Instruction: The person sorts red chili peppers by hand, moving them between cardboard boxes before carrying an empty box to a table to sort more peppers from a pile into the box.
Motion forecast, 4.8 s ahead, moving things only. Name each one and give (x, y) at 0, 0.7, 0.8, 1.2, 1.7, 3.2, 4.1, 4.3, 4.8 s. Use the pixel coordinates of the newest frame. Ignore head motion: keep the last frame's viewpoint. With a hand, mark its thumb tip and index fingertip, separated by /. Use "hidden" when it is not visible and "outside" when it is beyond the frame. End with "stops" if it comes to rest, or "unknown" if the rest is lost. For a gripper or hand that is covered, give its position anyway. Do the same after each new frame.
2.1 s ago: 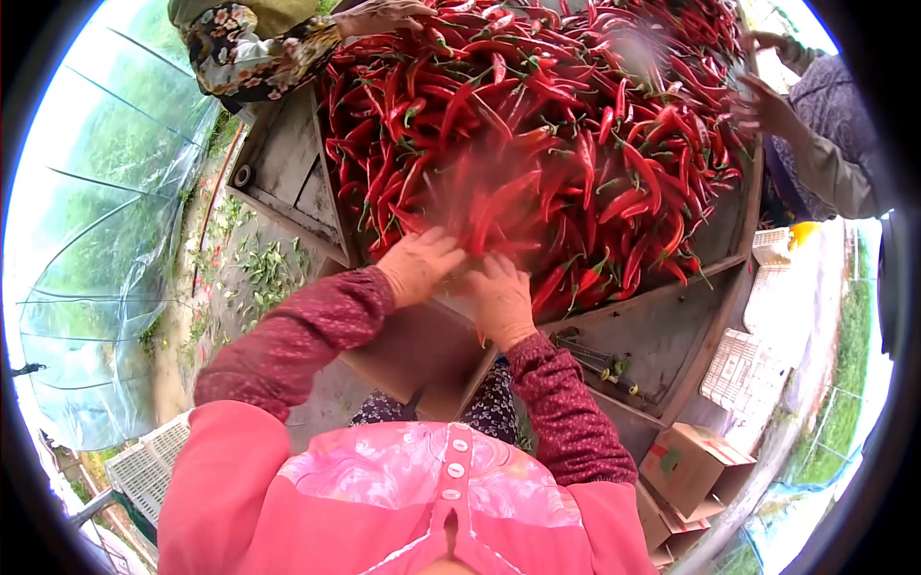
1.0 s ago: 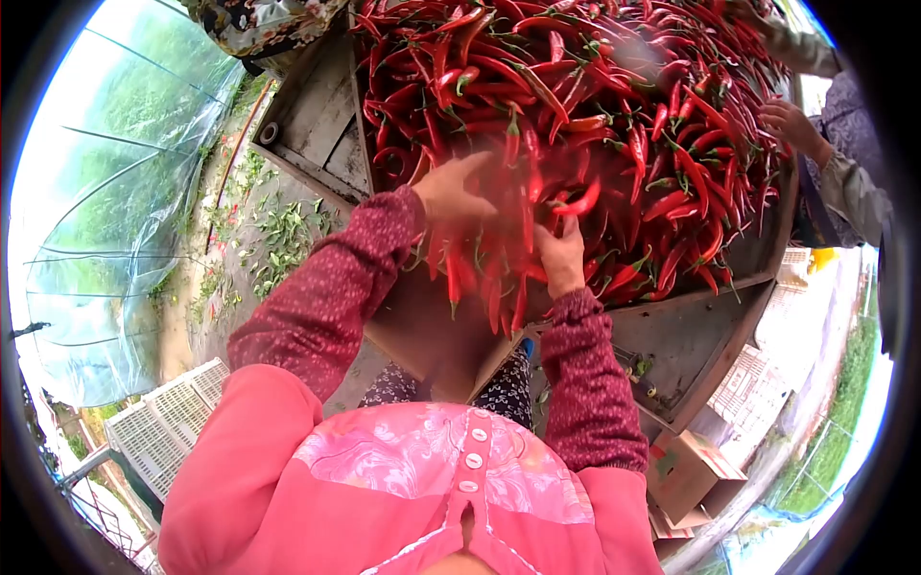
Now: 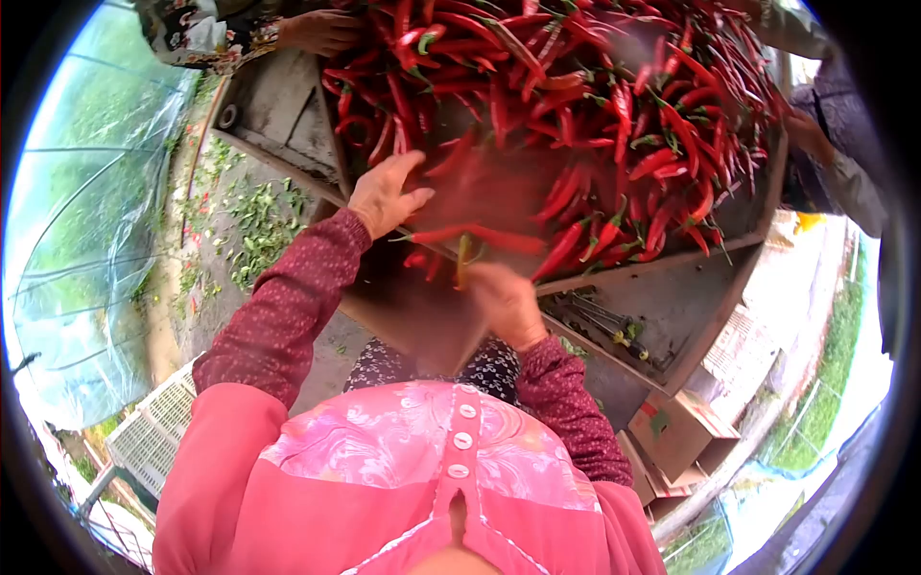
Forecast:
bunch of red chili peppers: hidden (527, 211) (523, 215) (508, 209) (418, 275) hidden hidden hidden hidden
handful of red chili peppers: hidden hidden hidden hidden hidden hidden (556, 188) (525, 238) (509, 260)
left hand: (426, 199)/(418, 161) (484, 206)/(460, 143) (501, 204)/(467, 147) (485, 224)/(489, 164) (397, 300)/(412, 251) (243, 303)/(239, 297) (431, 151)/(379, 107) (420, 150)/(376, 116) (381, 222)/(373, 183)
right hand: (482, 290)/(473, 274) (557, 205)/(599, 193) (546, 205)/(588, 191) (514, 200)/(533, 179) (435, 310)/(443, 267) (488, 231)/(495, 200) (543, 193)/(554, 172) (542, 231)/(541, 204) (528, 268)/(513, 230)

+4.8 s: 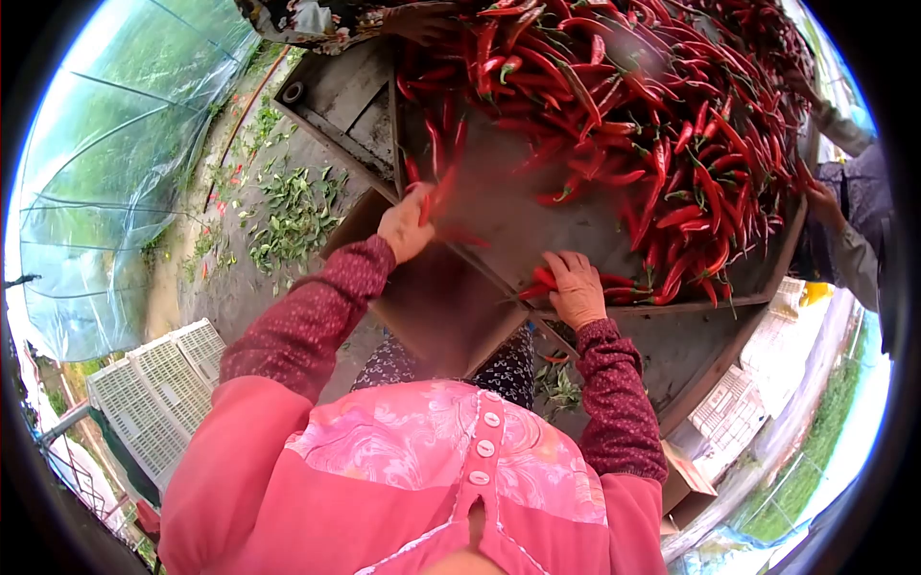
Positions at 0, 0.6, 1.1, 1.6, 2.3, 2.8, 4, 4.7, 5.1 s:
bunch of red chili peppers: hidden hidden hidden hidden (659, 223) (623, 230) hidden hidden hidden
left hand: (430, 224)/(431, 187) (413, 228)/(405, 203) (457, 145)/(439, 109) (431, 266)/(440, 238) (641, 251)/(631, 233) (630, 222)/(621, 223) (497, 261)/(499, 247) (631, 277)/(654, 258) (622, 264)/(626, 257)
right hand: (556, 292)/(550, 255) (539, 289)/(544, 266) (523, 287)/(529, 268) (650, 273)/(687, 271) (645, 253)/(669, 249) (607, 245)/(631, 238) (625, 292)/(647, 285) (639, 284)/(662, 279) (638, 287)/(665, 274)

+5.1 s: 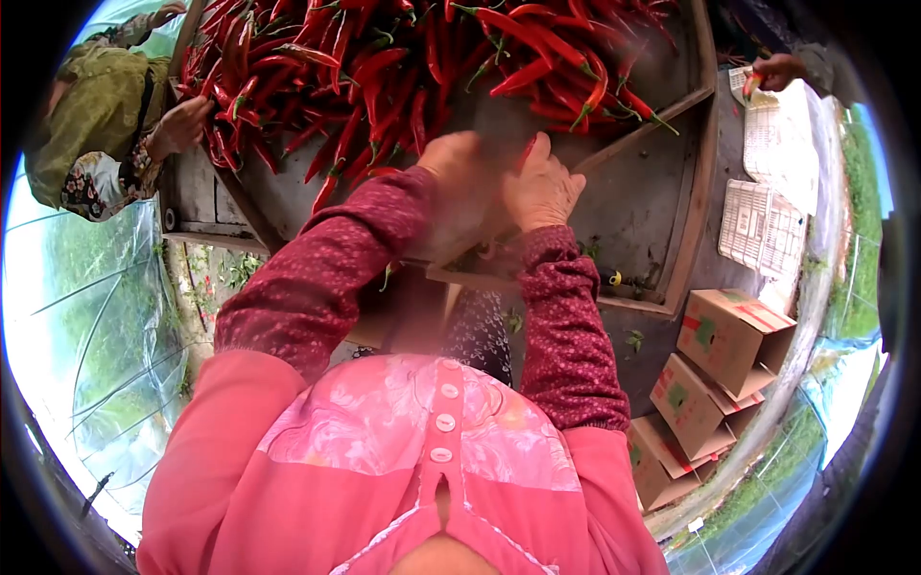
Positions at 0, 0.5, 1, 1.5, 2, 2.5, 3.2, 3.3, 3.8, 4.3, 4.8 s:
bunch of red chili peppers: hidden hidden hidden hidden hidden hidden (352, 135) (356, 125) (356, 144) (327, 208) hidden
left hand: (481, 163)/(482, 153) (514, 343)/(525, 334) (418, 231)/(430, 210) (358, 286)/(365, 271) (319, 64)/(297, 43) (351, 95)/(352, 57) (249, 131)/(243, 122) (271, 110)/(254, 106) (302, 146)/(279, 103) (308, 223)/(290, 173) (262, 157)/(236, 143)
right hand: (515, 175)/(542, 140) (507, 176)/(529, 149) (495, 170)/(517, 142) (386, 261)/(388, 228) (568, 72)/(584, 56) (469, 109)/(474, 77) (497, 63)/(520, 56) (468, 54)/(511, 45) (417, 101)/(432, 85) (345, 218)/(347, 188) (479, 146)/(483, 116)

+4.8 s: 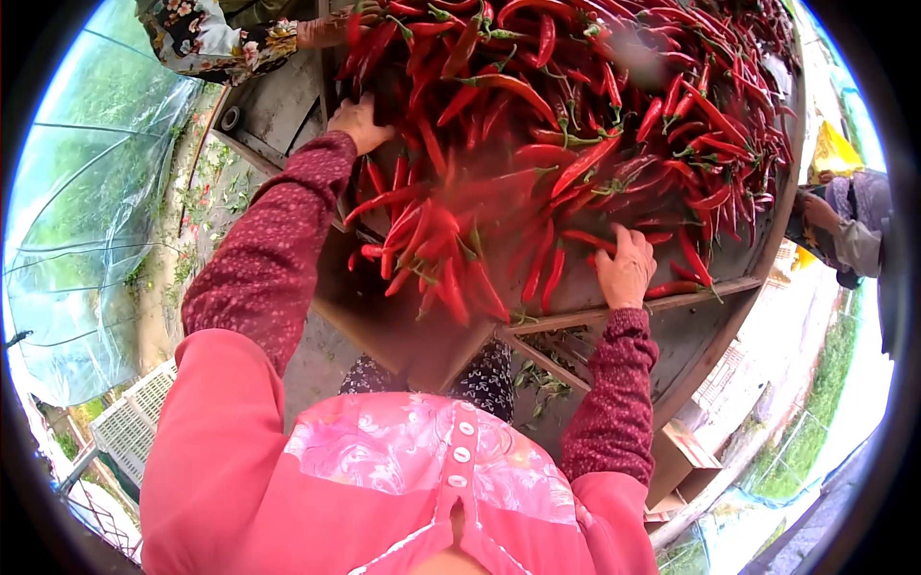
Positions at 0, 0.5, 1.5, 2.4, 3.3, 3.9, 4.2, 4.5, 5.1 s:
bunch of red chili peppers: hidden (483, 216) (444, 234) (442, 239) hidden hidden hidden hidden hidden
slender orange-red chili pepper: hidden hidden hidden hidden (565, 337) (700, 439) hidden hidden hidden
left hand: (389, 127)/(366, 92) (451, 145)/(434, 119) (425, 227)/(428, 184) (441, 276)/(441, 210) (377, 312)/(388, 276) (408, 312)/(414, 298) (428, 314)/(429, 305) (408, 318)/(418, 302) (434, 232)/(434, 215)
right hand: (600, 251)/(616, 229) (566, 189)/(592, 196) (469, 238)/(475, 226) (454, 250)/(454, 239) (577, 339)/(567, 324) (713, 443)/(715, 435) (727, 381)/(729, 374) (686, 350)/(691, 339) (519, 298)/(538, 271)

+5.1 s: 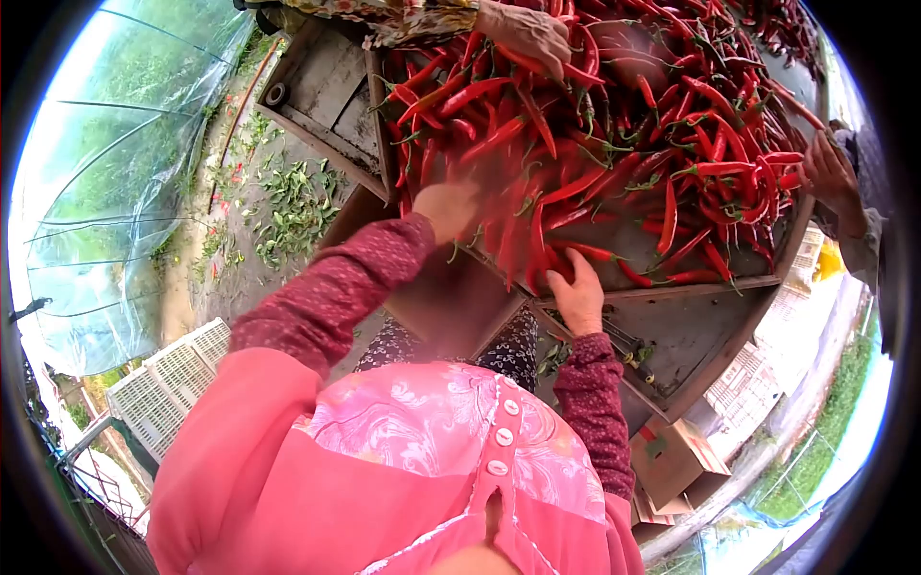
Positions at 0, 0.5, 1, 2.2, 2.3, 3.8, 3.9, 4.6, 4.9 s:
bunch of red chili peppers: hidden hidden hidden hidden hidden hidden hidden (506, 193) (496, 239)
left hand: (475, 206)/(476, 191) (476, 212)/(471, 211) (454, 104)/(439, 74) (447, 254)/(459, 224) (446, 260)/(458, 232) (497, 212)/(520, 199) (493, 218)/(515, 204) (497, 126)/(486, 92) (493, 214)/(502, 186)
right hand: (553, 274)/(571, 249) (532, 247)/(545, 233) (613, 227)/(617, 215) (566, 218)/(574, 202) (582, 193)/(592, 177) (536, 283)/(538, 268) (548, 277)/(548, 264) (553, 188)/(568, 175) (506, 234)/(519, 204)

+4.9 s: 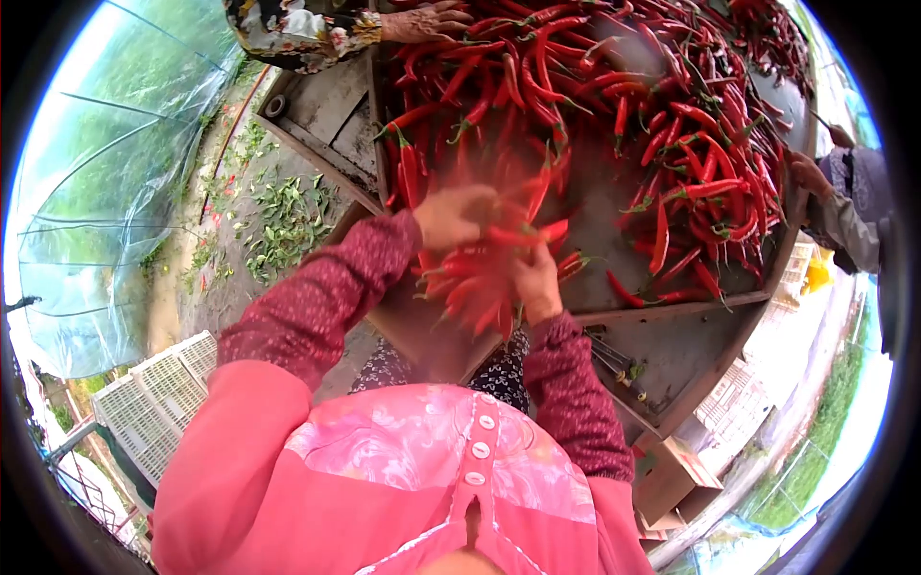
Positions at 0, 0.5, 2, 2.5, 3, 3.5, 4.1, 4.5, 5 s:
bunch of red chili peppers: hidden hidden hidden hidden hidden hidden (505, 167) (504, 162) (481, 192)
left hand: (490, 235)/(500, 206) (410, 209)/(412, 194) (452, 255)/(446, 206) (420, 178)/(408, 158) (480, 185)/(481, 150) (429, 140)/(426, 129) (420, 133)/(421, 115) (494, 126)/(463, 119) (466, 190)/(467, 165)
right hand: (502, 254)/(515, 224) (520, 307)/(520, 293) (472, 260)/(497, 225) (529, 251)/(525, 244) (560, 167)/(567, 148) (549, 183)/(551, 152) (602, 190)/(607, 181) (543, 148)/(576, 140) (496, 213)/(510, 174)

